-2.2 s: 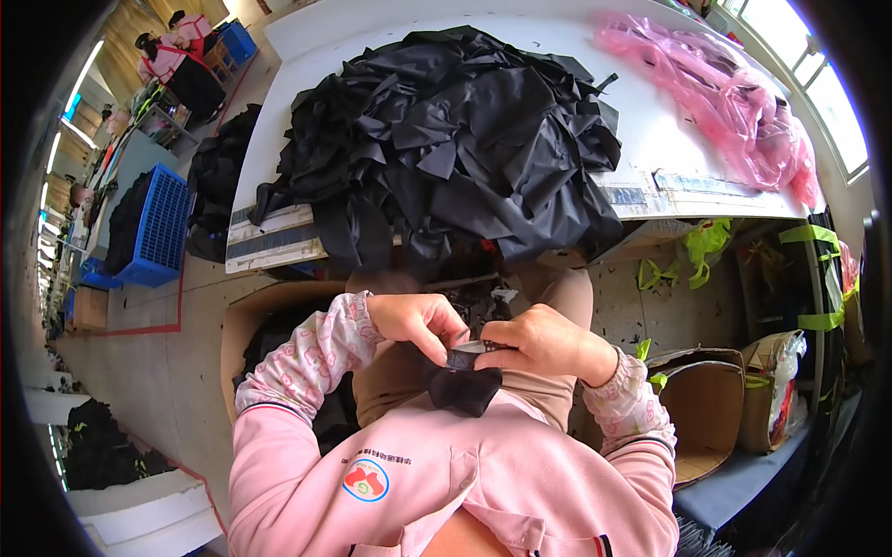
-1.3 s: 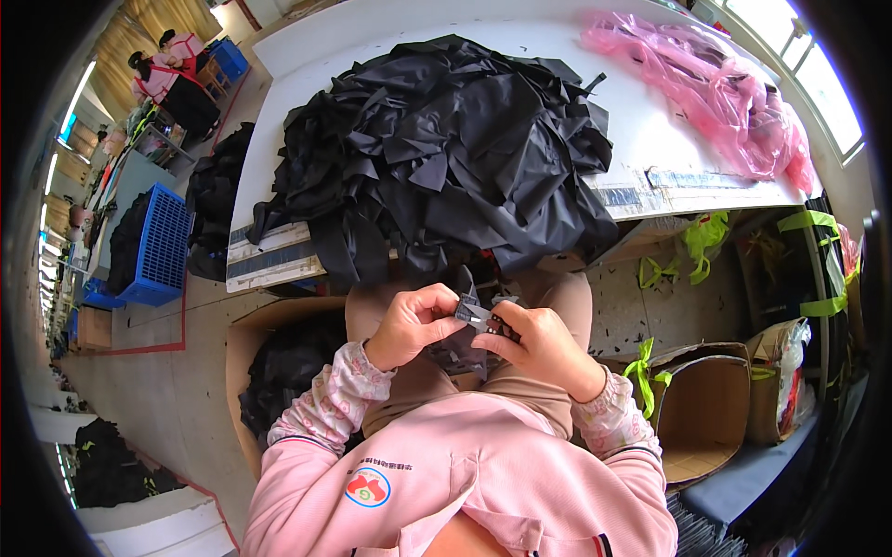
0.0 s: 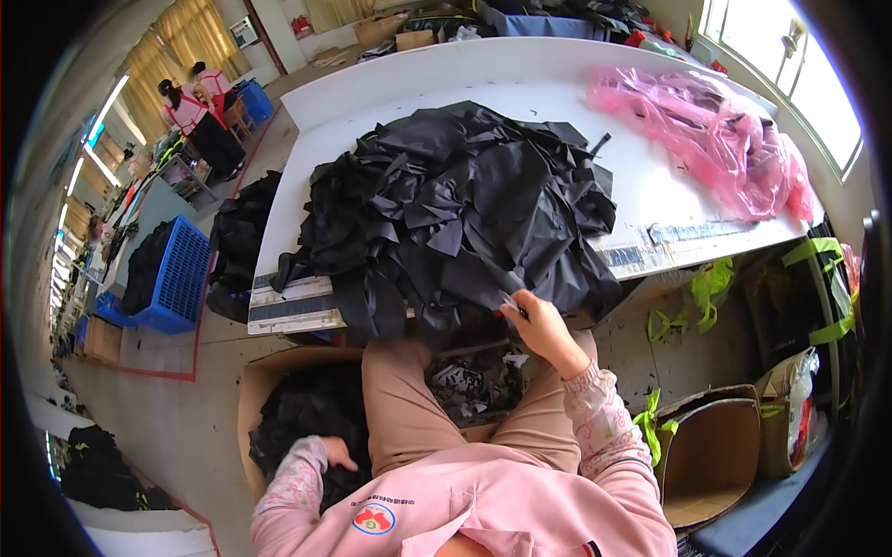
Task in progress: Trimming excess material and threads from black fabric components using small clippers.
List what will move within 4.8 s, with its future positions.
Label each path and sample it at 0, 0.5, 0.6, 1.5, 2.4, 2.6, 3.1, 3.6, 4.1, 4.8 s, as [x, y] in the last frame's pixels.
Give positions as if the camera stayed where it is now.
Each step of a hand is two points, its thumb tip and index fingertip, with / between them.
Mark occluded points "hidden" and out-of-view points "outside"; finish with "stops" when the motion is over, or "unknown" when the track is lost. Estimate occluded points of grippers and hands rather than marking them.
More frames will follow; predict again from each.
small metal thread clippers: [517, 308] [484, 386] [497, 384] [487, 380] hidden hidden [552, 316] [539, 314] [567, 299] [526, 318]
black fabric piece: hidden [441, 235] [441, 232] [415, 242] [496, 367] [599, 441] [496, 301] [480, 290] [482, 316] [467, 332]
left hand: [357, 470]/[346, 464] [423, 222]/[411, 213] [423, 215]/[415, 207] [398, 245]/[383, 241] [458, 469]/[467, 463] [482, 501]/[548, 375] [506, 356]/[509, 338] [453, 326]/[466, 318] [456, 336]/[461, 320] [455, 340]/[455, 329]
right hand: [505, 311]/[516, 305] [472, 392]/[482, 389] [487, 389]/[494, 388] [478, 383]/[480, 385] [517, 419]/[508, 400] [666, 463]/[643, 471] [507, 303]/[541, 303] [497, 309]/[529, 304] [541, 285]/[559, 271] [508, 325]/[519, 298]

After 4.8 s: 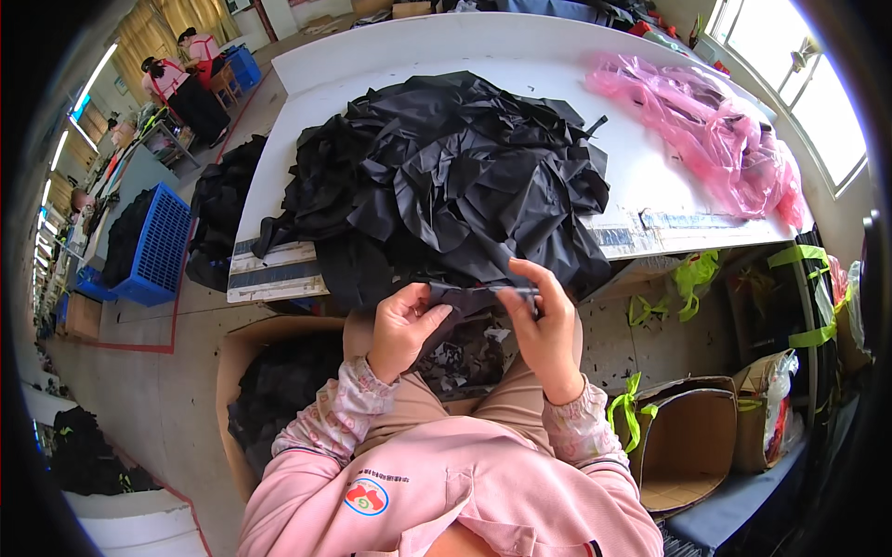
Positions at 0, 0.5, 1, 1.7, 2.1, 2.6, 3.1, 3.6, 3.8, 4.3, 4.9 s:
small metal thread clippers: [523, 292] [504, 318] [505, 323] [502, 327] [509, 325] [498, 322] [480, 336] [473, 338] [478, 338] stops
black fabric piece: [460, 304] [457, 311] [463, 334] [478, 364] [470, 372] [467, 371] [450, 316] [452, 309] [452, 309] [454, 314] [461, 322]
left hand: [448, 311]/[449, 300] [454, 325]/[436, 275] [456, 325]/[457, 312] [466, 340]/[470, 322] [463, 351]/[470, 340] [460, 360]/[466, 354] [448, 327]/[447, 317] [453, 331]/[453, 321] [455, 335]/[455, 324] [457, 339]/[458, 327] [460, 344]/[463, 331]
right hand: [504, 298]/[516, 271] [474, 319]/[483, 313] [481, 330]/[489, 316] [483, 329]/[493, 321] [481, 334]/[486, 325] [476, 342]/[474, 315] [468, 349]/[475, 353] [454, 351]/[476, 344] [456, 349]/[475, 340] [459, 349]/[479, 347] [464, 349]/[485, 349]

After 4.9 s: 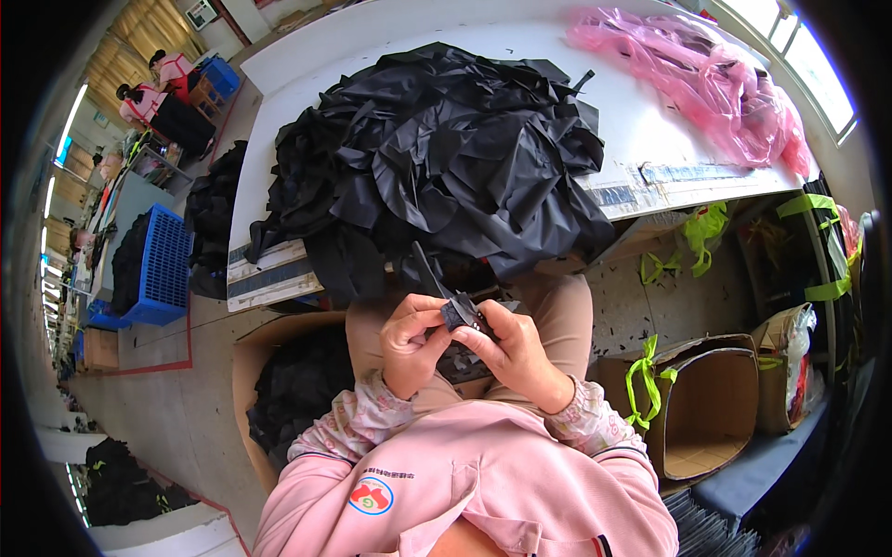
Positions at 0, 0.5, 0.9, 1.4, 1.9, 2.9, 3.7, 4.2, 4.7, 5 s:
small metal thread clippers: [478, 322] [494, 315] [495, 330] [498, 332] [508, 343] [489, 372] [492, 335] [489, 335] [534, 280] [544, 220]
black fabric piece: [452, 306] [456, 334] [465, 347] [464, 352] [459, 366] [453, 396] [465, 341] [466, 347] [403, 356] [326, 432]
left hand: [454, 329]/[454, 316] [457, 335]/[460, 321] [460, 346]/[466, 334] [464, 355]/[470, 346] [455, 362]/[463, 359] [452, 393]/[455, 392] [459, 332]/[468, 327] [462, 337]/[467, 332] [352, 367]/[349, 365] [338, 464]/[329, 456]
right hand: [457, 335]/[480, 331] [480, 334]/[504, 332] [487, 352]/[515, 334] [490, 352]/[518, 336] [503, 367]/[528, 346] [490, 394]/[510, 369] [478, 354]/[500, 336] [480, 351]/[504, 339] [522, 293]/[540, 288] [537, 222]/[546, 232]

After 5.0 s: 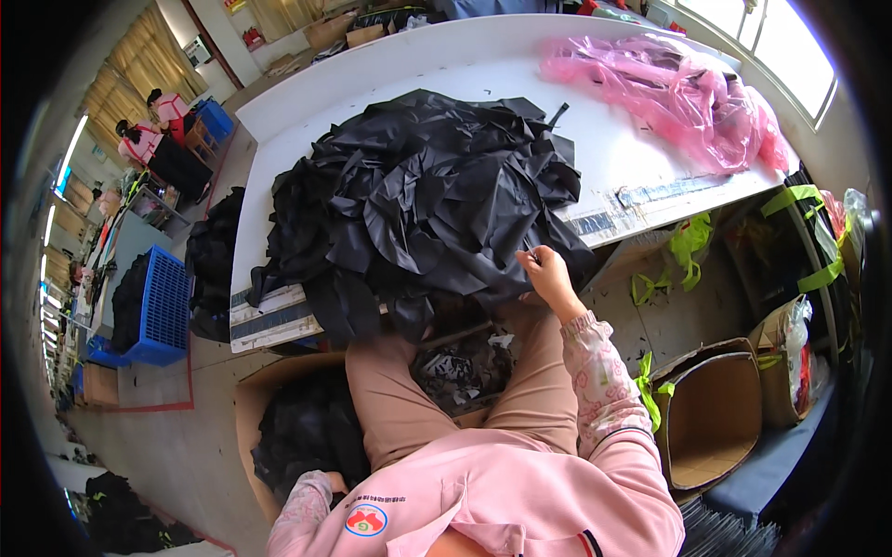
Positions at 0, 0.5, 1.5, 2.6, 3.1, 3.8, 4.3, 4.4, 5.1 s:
small metal thread clippers: [532, 255] [462, 321] [463, 360] [525, 304] [545, 300] [555, 305] [566, 313] [562, 309] [555, 305]
black fabric piece: hidden [409, 237] [411, 343] [458, 331] [468, 310] [470, 301] [486, 326] [482, 325] [471, 343]
left hand: [344, 497]/[336, 489] [395, 271]/[396, 279] [441, 422]/[448, 382] [440, 311]/[422, 306] [434, 346]/[434, 330] [432, 324]/[445, 316] [472, 345]/[474, 319] [461, 341]/[461, 319] [404, 320]/[444, 321]
right hand: [525, 257]/[535, 265] [449, 325]/[455, 332] [444, 397]/[428, 375] [526, 291]/[503, 286] [505, 315]/[513, 295] [516, 326]/[522, 303] [531, 329]/[536, 303] [529, 327]/[535, 300] [519, 322]/[521, 302]

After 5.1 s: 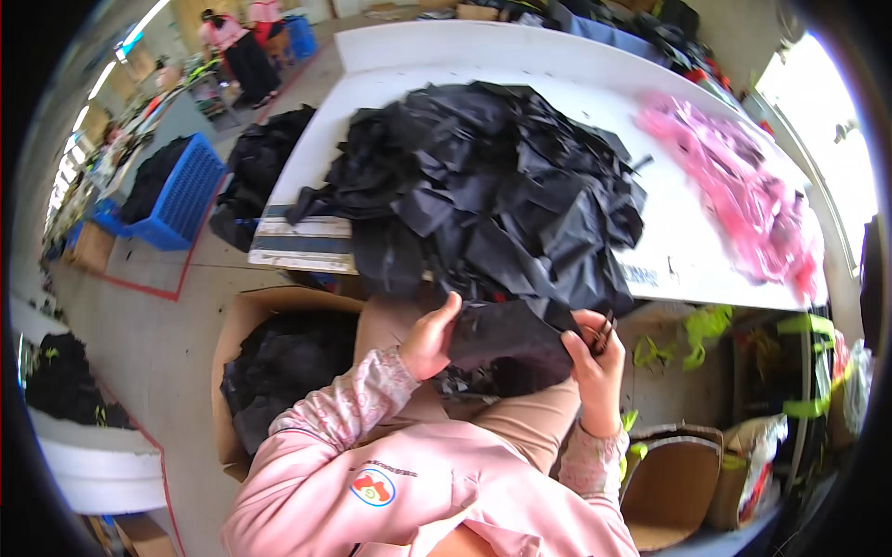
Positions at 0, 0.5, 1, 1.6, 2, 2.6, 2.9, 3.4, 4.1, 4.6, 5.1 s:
small metal thread clippers: [604, 334] [621, 341] [576, 350] [537, 351] [540, 357] [549, 359] [549, 357] [551, 349] [531, 344] [495, 358] [502, 355]
black fabric piece: [510, 341] [533, 360] [511, 340] [506, 349] [506, 347] [507, 372] [504, 378] [516, 381] [499, 332] stops
left hand: [455, 296]/[490, 311] [487, 356]/[504, 339] [478, 312]/[490, 321] [496, 334]/[499, 310] [496, 350]/[497, 336] [497, 340]/[502, 343] [500, 354]/[505, 350] [496, 375]/[504, 366] [484, 345]/[486, 336] [478, 349]/[482, 338] [481, 353]/[484, 343]
right hand: [567, 338]/[575, 321] [586, 337]/[592, 323] [556, 343]/[571, 323] [516, 348]/[526, 342] [521, 353]/[529, 346] [512, 365]/[523, 364] [514, 363]/[525, 364] [516, 359]/[523, 354] [519, 354]/[524, 347] [480, 370]/[489, 373] [488, 367]/[499, 373]

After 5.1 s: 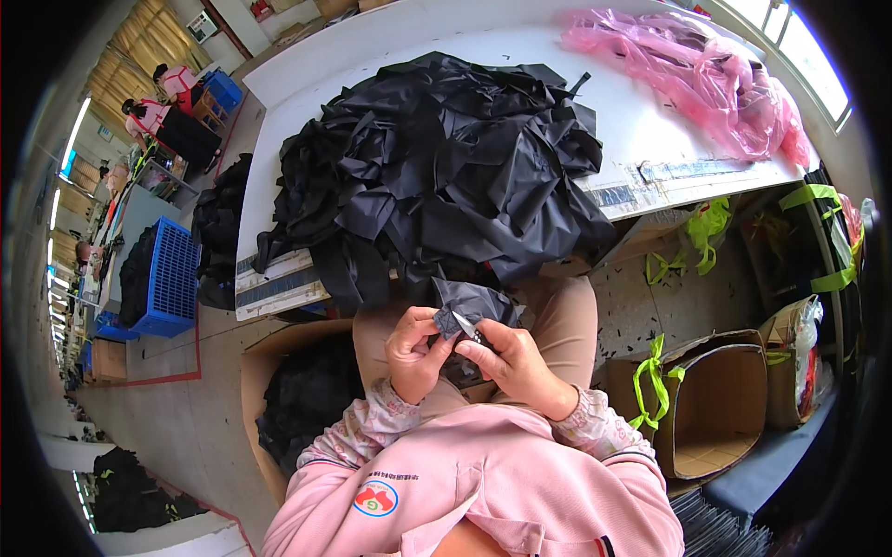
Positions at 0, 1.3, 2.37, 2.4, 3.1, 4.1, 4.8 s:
small metal thread clippers: [472, 333] [467, 335] [474, 335] [474, 335] [493, 332] [506, 346] [501, 365]
black fabric piece: [470, 309] [468, 310] [473, 315] [473, 315] [483, 355] [485, 379] [482, 399]
left hand: [453, 337]/[450, 326] [449, 335]/[448, 324] [460, 345]/[456, 335] [460, 345]/[457, 335] [458, 352]/[461, 339] [458, 370]/[463, 364] [454, 385]/[457, 385]
right hand: [461, 350]/[478, 351] [460, 352]/[474, 367] [459, 350]/[485, 346] [460, 350]/[486, 346] [483, 359]/[509, 343] [502, 370]/[521, 354] [501, 391]/[513, 368]

